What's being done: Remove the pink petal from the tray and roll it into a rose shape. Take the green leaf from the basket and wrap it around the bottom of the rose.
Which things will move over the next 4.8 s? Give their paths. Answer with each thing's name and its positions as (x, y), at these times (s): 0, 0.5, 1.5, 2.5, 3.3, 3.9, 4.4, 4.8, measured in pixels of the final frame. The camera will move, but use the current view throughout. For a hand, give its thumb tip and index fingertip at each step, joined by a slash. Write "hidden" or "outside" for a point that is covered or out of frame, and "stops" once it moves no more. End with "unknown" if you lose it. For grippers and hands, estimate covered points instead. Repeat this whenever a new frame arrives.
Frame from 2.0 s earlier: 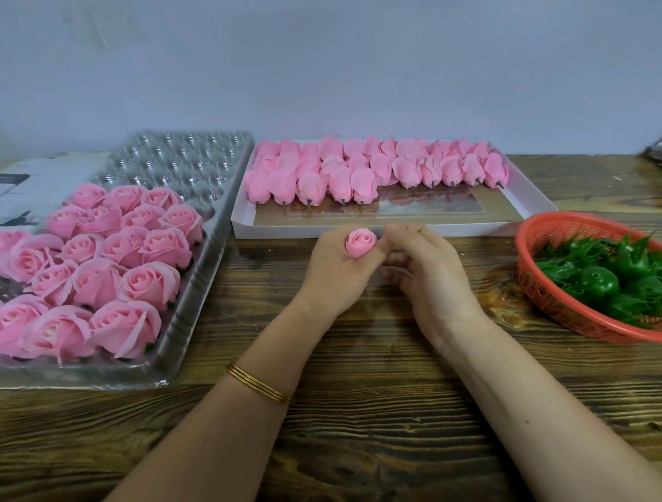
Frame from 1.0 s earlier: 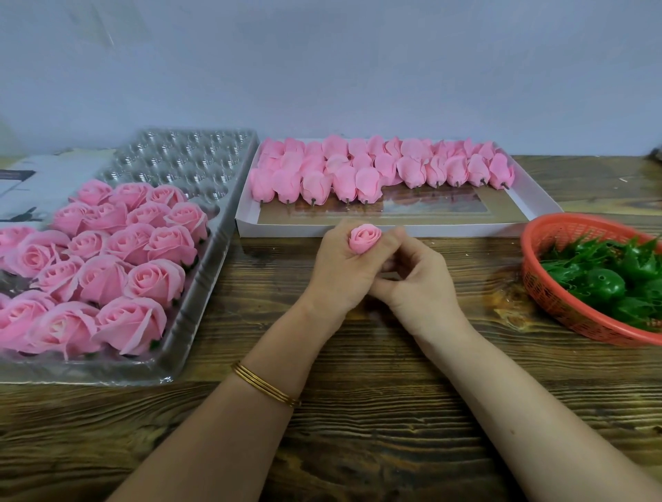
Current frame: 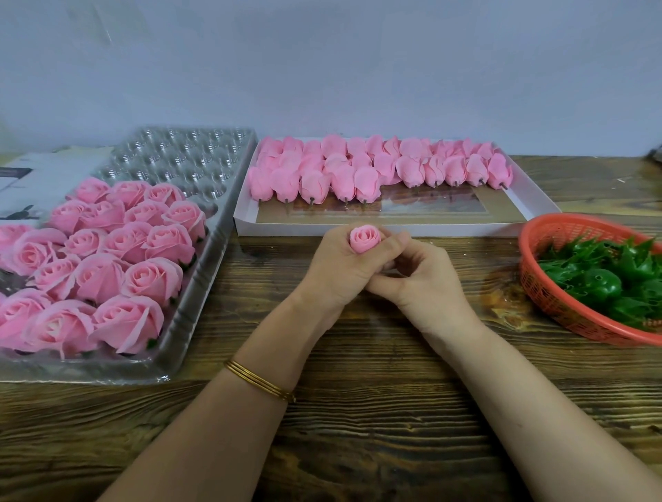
pink artificial rose: (365, 239) (367, 252) (355, 237) (357, 236) (345, 232) (357, 241) stops
left hand: (401, 241)/(396, 260) (404, 251)/(408, 256) (390, 226)/(375, 251) (392, 227)/(389, 245) (380, 216)/(386, 241) (394, 228)/(372, 261) stops
right hand: (354, 278)/(356, 237) (368, 242)/(373, 243) (347, 279)/(358, 255) (349, 276)/(354, 243) (427, 233)/(427, 218) (539, 252)/(526, 246) (515, 277)/(520, 266) (530, 264)/(520, 271)

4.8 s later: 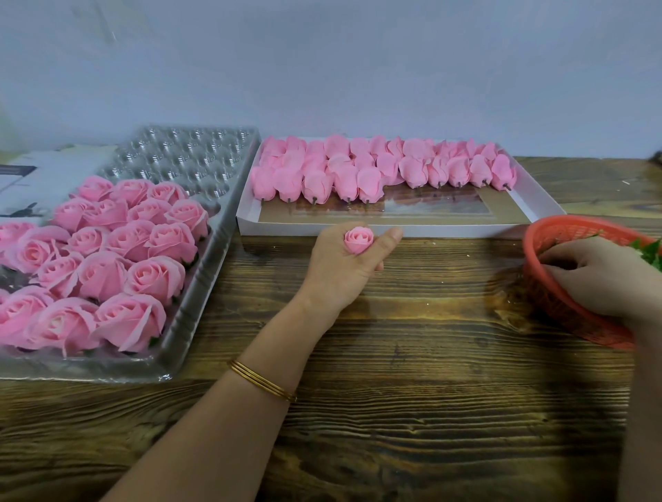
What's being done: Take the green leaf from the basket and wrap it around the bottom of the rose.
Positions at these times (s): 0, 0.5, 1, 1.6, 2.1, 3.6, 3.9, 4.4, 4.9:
pink artificial rose: (358, 241) (357, 240) (357, 240) (355, 239) (354, 237) (345, 237) (349, 239) (355, 240) (349, 239)
green plastic leaf calyx: hidden hidden hidden (566, 245) (578, 206) (364, 268) (365, 268) (371, 263) (362, 260)
left hand: (394, 230)/(377, 260) (395, 231)/(380, 257) (395, 230)/(380, 256) (394, 227)/(380, 258) (392, 225)/(378, 254) (361, 199)/(363, 238) (365, 200)/(370, 243) (374, 205)/(372, 249) (360, 198)/(370, 243)
right hand: (534, 265)/(524, 273) (557, 270)/(519, 271) (533, 284)/(520, 271) (546, 256)/(533, 236) (578, 194)/(602, 182) (353, 287)/(364, 258) (350, 285)/(365, 256) (346, 275)/(369, 243) (363, 277)/(360, 263)

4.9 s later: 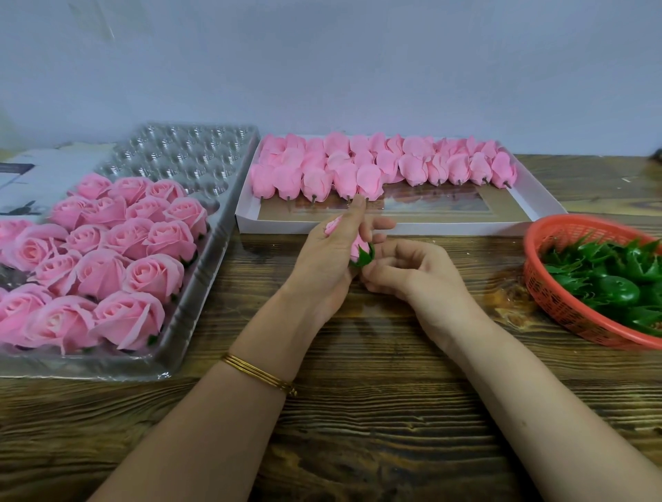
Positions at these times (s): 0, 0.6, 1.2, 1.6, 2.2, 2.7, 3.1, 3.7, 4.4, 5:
pink artificial rose: (349, 237) (350, 237) (353, 236) (352, 236) (354, 238) (352, 237) (353, 239) (352, 237) (366, 229) (361, 234)
left hand: (360, 196)/(369, 241) (365, 198)/(377, 237) (368, 202)/(390, 230) (362, 197)/(390, 231) (371, 203)/(392, 232) (364, 202)/(388, 237) (371, 205)/(395, 232) (379, 213)/(397, 234) (411, 242)/(400, 242) (406, 249)/(410, 256)
right hand: (363, 275)/(359, 261) (355, 272)/(356, 257) (354, 271)/(362, 257) (361, 266)/(353, 258) (354, 271)/(364, 250) (366, 266)/(355, 255) (357, 269)/(363, 249) (350, 274)/(360, 255) (362, 263)/(369, 246) (362, 279)/(358, 247)

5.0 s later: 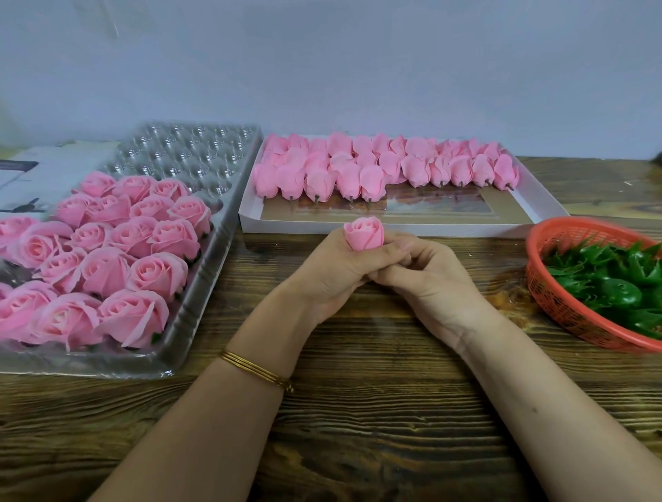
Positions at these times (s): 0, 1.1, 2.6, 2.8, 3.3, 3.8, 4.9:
pink artificial rose: (364, 234) (376, 255) (398, 267) (396, 270) (398, 257) (393, 258) (405, 273)
left hand: (409, 250)/(413, 257) (396, 256)/(408, 260) (432, 307)/(403, 303) (428, 306)/(403, 299) (427, 303)/(410, 291) (421, 295)/(411, 293) (420, 304)/(413, 294)
right hand: (365, 279)/(361, 247) (376, 231)/(368, 243) (395, 242)/(383, 243) (386, 254)/(378, 252) (378, 267)/(366, 257) (396, 235)/(384, 221) (384, 230)/(393, 250)

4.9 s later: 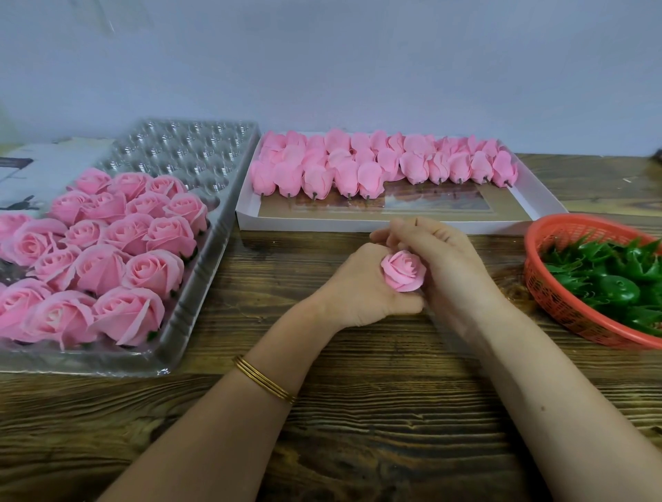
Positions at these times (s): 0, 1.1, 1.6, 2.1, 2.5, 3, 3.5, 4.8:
pink artificial rose: (402, 270) (378, 244) (383, 248) (383, 246) (370, 238) (375, 241) (381, 245) (355, 223)
left hand: (417, 302)/(411, 292) (409, 271)/(407, 254) (408, 277)/(406, 264) (411, 275)/(402, 258) (407, 265)/(411, 243) (404, 271)/(400, 257) (416, 276)/(416, 259) (405, 233)/(386, 230)
right hand: (381, 227)/(390, 247) (392, 229)/(374, 242) (388, 241)/(372, 245) (399, 224)/(386, 226) (382, 230)/(361, 221) (386, 241)/(364, 222) (400, 221)/(386, 219) (367, 252)/(351, 243)

